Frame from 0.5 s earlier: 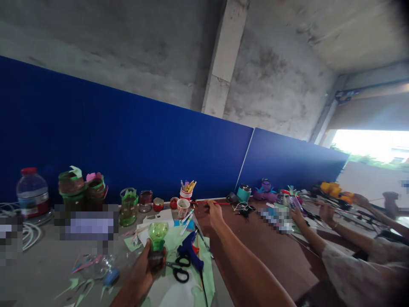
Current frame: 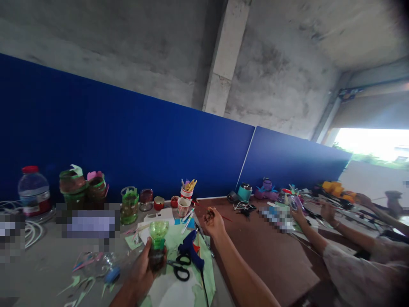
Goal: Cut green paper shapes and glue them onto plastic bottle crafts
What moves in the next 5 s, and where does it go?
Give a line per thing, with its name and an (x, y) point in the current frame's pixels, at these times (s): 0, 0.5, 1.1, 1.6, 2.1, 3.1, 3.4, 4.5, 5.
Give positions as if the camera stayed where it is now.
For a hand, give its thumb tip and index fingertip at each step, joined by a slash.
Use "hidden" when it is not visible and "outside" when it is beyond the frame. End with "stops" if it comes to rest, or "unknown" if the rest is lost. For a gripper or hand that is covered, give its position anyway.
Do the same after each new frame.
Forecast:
thin red paintbrush: (217, 214) (212, 220) (212, 218) (212, 220) (215, 219) (209, 215) (192, 206) hidden hidden
right hand: (212, 205)/(211, 209) (210, 211)/(209, 214) (209, 212)/(208, 212) (211, 213)/(210, 214) (211, 213)/(210, 213) (207, 211)/(205, 211) (190, 203)/(187, 204) unknown

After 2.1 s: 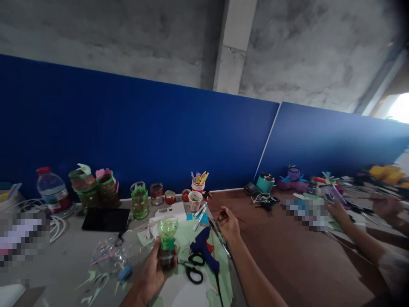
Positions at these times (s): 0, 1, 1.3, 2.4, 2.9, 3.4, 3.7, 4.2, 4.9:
thin red paintbrush: (229, 215) (222, 212) (202, 202) hidden hidden hidden (213, 211) (210, 223) (203, 227)
left hand: (165, 238)/(170, 242) (168, 238)/(173, 244) (171, 241)/(172, 245) (170, 241)/(173, 245) (170, 241)/(173, 245) (170, 240)/(172, 244) (169, 239)/(173, 245) (168, 239)/(176, 241) (174, 244)/(175, 241)
right hand: (225, 208)/(224, 208) (219, 208)/(218, 207) (199, 200)/(197, 200) unknown

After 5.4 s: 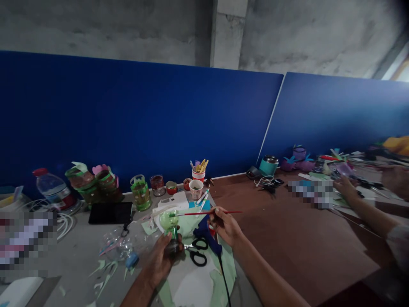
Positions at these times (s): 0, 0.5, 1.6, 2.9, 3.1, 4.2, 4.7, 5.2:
left hand: (174, 232)/(177, 231) (170, 231)/(176, 230) (163, 229)/(174, 231) (162, 228)/(169, 228) (165, 228)/(174, 225) (170, 229)/(175, 233) (166, 229)/(177, 233) (164, 228)/(175, 232)

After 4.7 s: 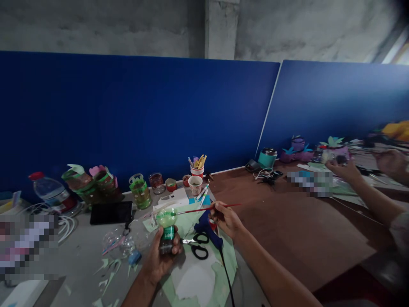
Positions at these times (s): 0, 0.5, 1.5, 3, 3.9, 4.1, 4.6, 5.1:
left hand: (166, 226)/(177, 230) (164, 225)/(175, 229) (162, 224)/(169, 224) (162, 224)/(172, 226) stops

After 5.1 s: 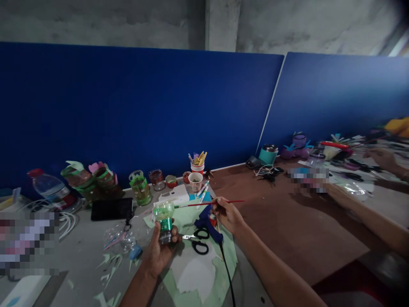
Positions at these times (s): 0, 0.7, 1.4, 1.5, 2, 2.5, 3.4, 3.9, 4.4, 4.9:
thin red paintbrush: (208, 203) (207, 205) (206, 206) (206, 206) (207, 206) (209, 204) (210, 202) (214, 202) (232, 197) (205, 185)
right hand: (217, 199)/(216, 202) (216, 200)/(214, 204) (215, 200)/(214, 204) (215, 200)/(214, 204) (215, 200)/(214, 203) (216, 199)/(214, 202) (219, 197)/(218, 200) (220, 198)/(219, 200) (229, 191)/(225, 190) (213, 180)/(207, 181)

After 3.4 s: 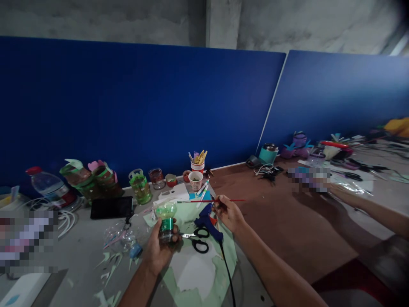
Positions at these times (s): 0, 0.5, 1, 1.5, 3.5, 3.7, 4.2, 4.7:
thin red paintbrush: (210, 201) (214, 200) (232, 196) (205, 184) hidden (183, 179) hidden hidden
right hand: (219, 196)/(218, 199) (220, 197)/(219, 199) (229, 190)/(226, 189) (214, 179)/(207, 180) unknown

